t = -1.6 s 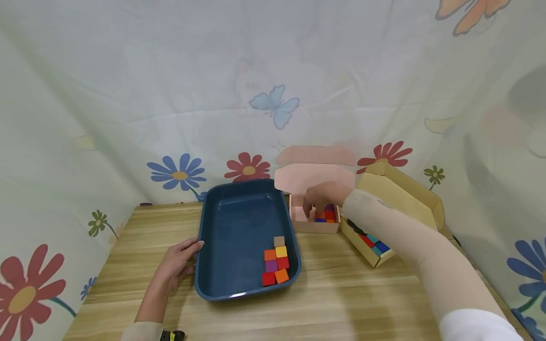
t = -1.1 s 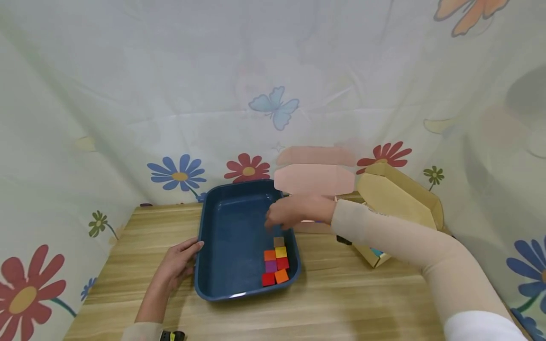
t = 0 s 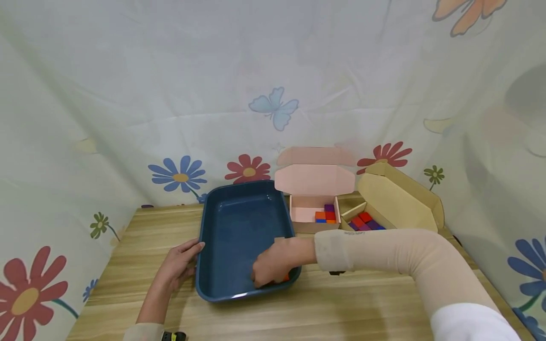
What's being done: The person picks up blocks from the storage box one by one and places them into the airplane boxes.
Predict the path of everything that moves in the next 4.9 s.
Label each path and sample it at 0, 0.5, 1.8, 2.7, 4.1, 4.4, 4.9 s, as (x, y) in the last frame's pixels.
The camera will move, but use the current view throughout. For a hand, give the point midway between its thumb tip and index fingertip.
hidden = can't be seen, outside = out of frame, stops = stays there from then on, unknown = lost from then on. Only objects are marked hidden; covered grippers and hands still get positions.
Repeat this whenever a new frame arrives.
red cube block: hidden (267, 270) (290, 224) (316, 200) hidden (320, 207) (320, 207)
right hand: (266, 279) (261, 269) (284, 224) (313, 204) (314, 208) (298, 202) (267, 264)

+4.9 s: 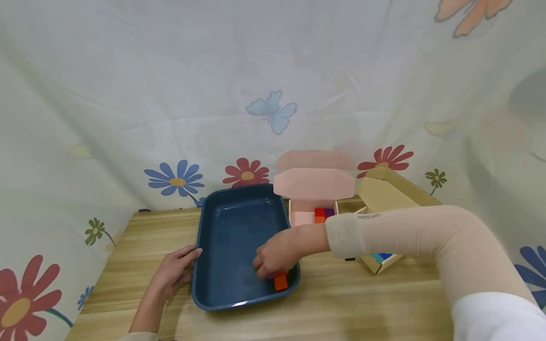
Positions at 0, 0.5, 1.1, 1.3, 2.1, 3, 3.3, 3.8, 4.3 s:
orange cube block: (281, 282) hidden hidden hidden (280, 245) (303, 203) (304, 204) (302, 213) hidden
right hand: (265, 270) (267, 287) (261, 285) (263, 280) (274, 245) (296, 207) (299, 211) (297, 220) (302, 223)

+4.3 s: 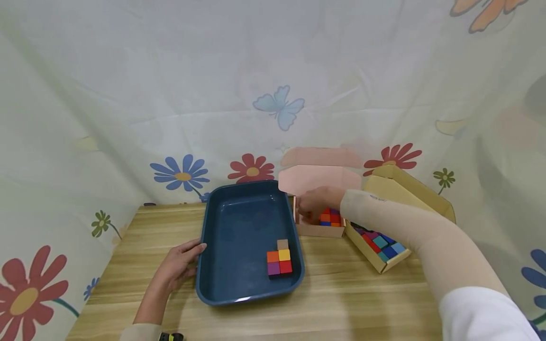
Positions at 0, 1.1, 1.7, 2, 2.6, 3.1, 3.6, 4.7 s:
purple cube block: (274, 268) (274, 268) hidden hidden hidden hidden (282, 240) (307, 199)
right hand: (306, 220) (267, 237) (262, 279) (265, 281) (262, 269) (263, 254) (273, 241) (302, 202)

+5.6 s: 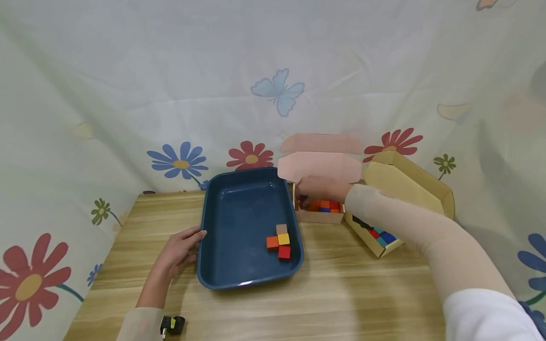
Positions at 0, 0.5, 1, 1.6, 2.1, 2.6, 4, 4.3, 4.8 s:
red-orange cube block: (272, 242) (272, 242) (272, 242) (272, 242) hidden hidden (262, 233) (267, 218) (285, 196)
right hand: (293, 207) (294, 208) (296, 207) (275, 219) (264, 262) (264, 255) (258, 232) (261, 218) (279, 198)

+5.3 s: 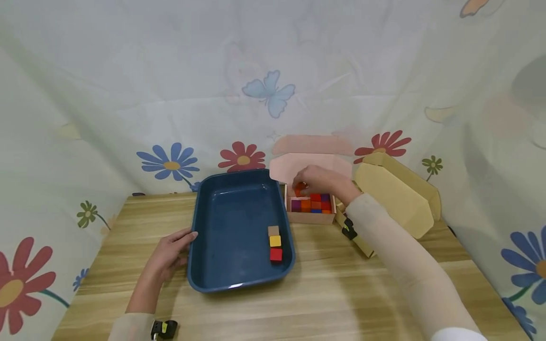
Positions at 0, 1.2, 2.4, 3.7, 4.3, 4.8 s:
right hand: (291, 192) (298, 197) (253, 259) (253, 260) (255, 231) (277, 203)

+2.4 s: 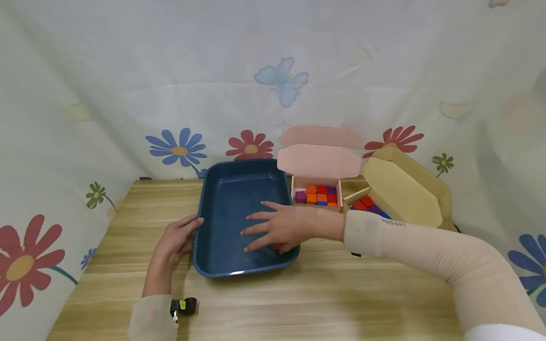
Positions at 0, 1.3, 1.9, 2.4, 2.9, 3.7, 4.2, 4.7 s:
red cube block: (278, 246) hidden hidden hidden (309, 193) (310, 197) (310, 197) hidden
right hand: (260, 249) (259, 250) (262, 222) (284, 195) (299, 193) (302, 202) stops

